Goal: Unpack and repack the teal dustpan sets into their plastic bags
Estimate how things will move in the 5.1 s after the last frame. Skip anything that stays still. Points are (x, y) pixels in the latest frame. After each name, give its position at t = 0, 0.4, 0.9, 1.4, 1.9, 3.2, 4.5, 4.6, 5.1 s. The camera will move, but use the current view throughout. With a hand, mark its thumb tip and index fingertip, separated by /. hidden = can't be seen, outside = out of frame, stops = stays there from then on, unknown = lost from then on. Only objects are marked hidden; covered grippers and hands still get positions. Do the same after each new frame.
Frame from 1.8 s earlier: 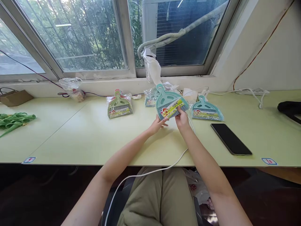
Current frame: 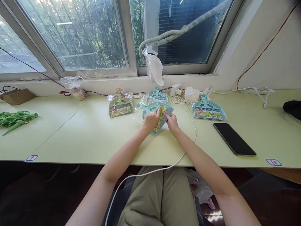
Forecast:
teal dustpan set in plastic bag: (158, 115) (165, 106) (168, 106) (168, 105) (165, 103) (167, 100) (162, 104) stops
left hand: (158, 116)/(160, 107) (160, 115)/(161, 106) (159, 114)/(162, 112) (163, 113)/(154, 103) (158, 109)/(153, 101) (156, 108)/(155, 103) (159, 111)/(158, 106) stops
right hand: (162, 112)/(162, 113) (172, 108)/(172, 109) (175, 107)/(176, 110) (178, 106)/(177, 107) (173, 108)/(173, 106) (172, 106)/(173, 103) (171, 107)/(170, 107) (173, 106)/(171, 106) (166, 110)/(168, 107)

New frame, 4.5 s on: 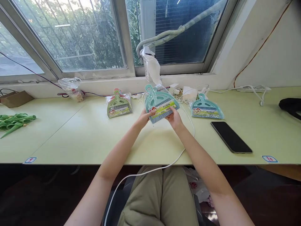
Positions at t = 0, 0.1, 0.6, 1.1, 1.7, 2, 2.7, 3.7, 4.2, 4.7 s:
teal dustpan set in plastic bag: (160, 104) (160, 104) (160, 104) (160, 104) (165, 103) (163, 104) (163, 99) (163, 101) (162, 101) (155, 101)
left hand: (157, 111)/(156, 106) (157, 112)/(156, 106) (157, 112)/(155, 105) (159, 113)/(156, 104) (164, 117)/(167, 114) (156, 108)/(161, 108) (161, 111)/(161, 107) (160, 112)/(160, 108) (159, 112)/(159, 108) (152, 110)/(151, 107)
right hand: (169, 107)/(167, 106) (171, 106)/(168, 106) (163, 110)/(165, 107) (164, 111)/(166, 107) (168, 109)/(171, 106) (166, 109)/(169, 107) (168, 107)/(169, 104) (167, 109)/(168, 106) (168, 107)/(168, 106) (173, 104)/(167, 112)

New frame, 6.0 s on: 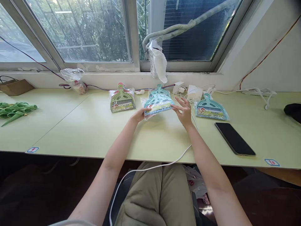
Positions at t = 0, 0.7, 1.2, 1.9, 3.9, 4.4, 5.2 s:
teal dustpan set in plastic bag: (158, 104) (160, 108) (161, 110) (161, 102) (162, 100) (164, 99) (162, 97)
left hand: (152, 110)/(153, 106) (153, 116)/(155, 113) (154, 113)/(156, 111) (156, 114)/(157, 109) (159, 108)/(149, 101) (161, 109)/(147, 100) (155, 105)/(147, 99)
right hand: (173, 107)/(170, 105) (173, 108)/(170, 108) (173, 108)/(172, 111) (173, 107)/(176, 101) (172, 107)/(174, 102) (166, 108)/(178, 103) (168, 108)/(175, 102)

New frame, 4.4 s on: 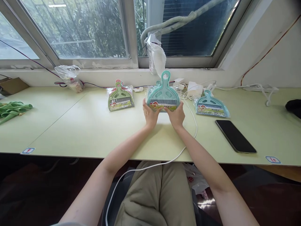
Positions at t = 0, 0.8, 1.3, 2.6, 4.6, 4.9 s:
teal dustpan set in plastic bag: (163, 96) (161, 95) (161, 97) (163, 100) (162, 100) (162, 105)
left hand: (160, 107)/(146, 98) (154, 103)/(146, 97) (150, 102)/(148, 99) (150, 105)/(150, 105) (155, 107)/(149, 99) (153, 109)/(151, 104)
right hand: (165, 106)/(177, 101) (168, 105)/(175, 100) (171, 105)/(170, 102) (172, 106)/(173, 103) (171, 106)/(172, 101) (174, 107)/(172, 104)

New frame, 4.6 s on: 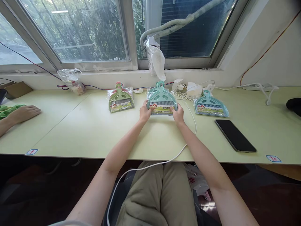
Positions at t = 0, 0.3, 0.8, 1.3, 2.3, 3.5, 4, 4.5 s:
teal dustpan set in plastic bag: (161, 101) (161, 105) (161, 102) (155, 92) (155, 89) stops
left hand: (154, 107)/(149, 100) (153, 110)/(151, 105) (153, 107)/(151, 102) (149, 99)/(147, 95) (150, 96)/(147, 93) (156, 100)/(157, 98) (158, 101)/(160, 98) (155, 105)/(160, 104)
right hand: (170, 106)/(171, 102) (173, 107)/(171, 105) (173, 106)/(173, 104) (167, 98)/(168, 96) (157, 99)/(154, 99) (162, 98)/(158, 95) (160, 99)/(155, 96) (219, 110)/(222, 110)

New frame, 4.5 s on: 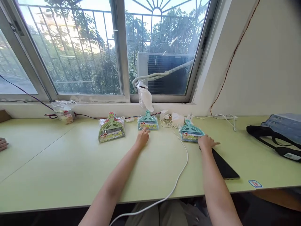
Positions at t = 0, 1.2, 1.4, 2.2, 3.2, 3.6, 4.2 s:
teal dustpan set in plastic bag: (192, 132) (186, 127) (161, 137) (151, 131) (154, 136) (150, 133) (148, 132)
left hand: (147, 134)/(150, 133) (153, 140)/(156, 141) (151, 135)/(156, 136) (149, 136)/(147, 133) (150, 138)/(149, 135) (145, 134)/(144, 133) (143, 133)/(142, 131)
right hand: (202, 138)/(205, 138) (203, 125)/(202, 124) (177, 128)/(177, 128) (157, 143)/(153, 139) (154, 145)/(153, 146) (155, 144)/(153, 144) (157, 139)/(155, 142)

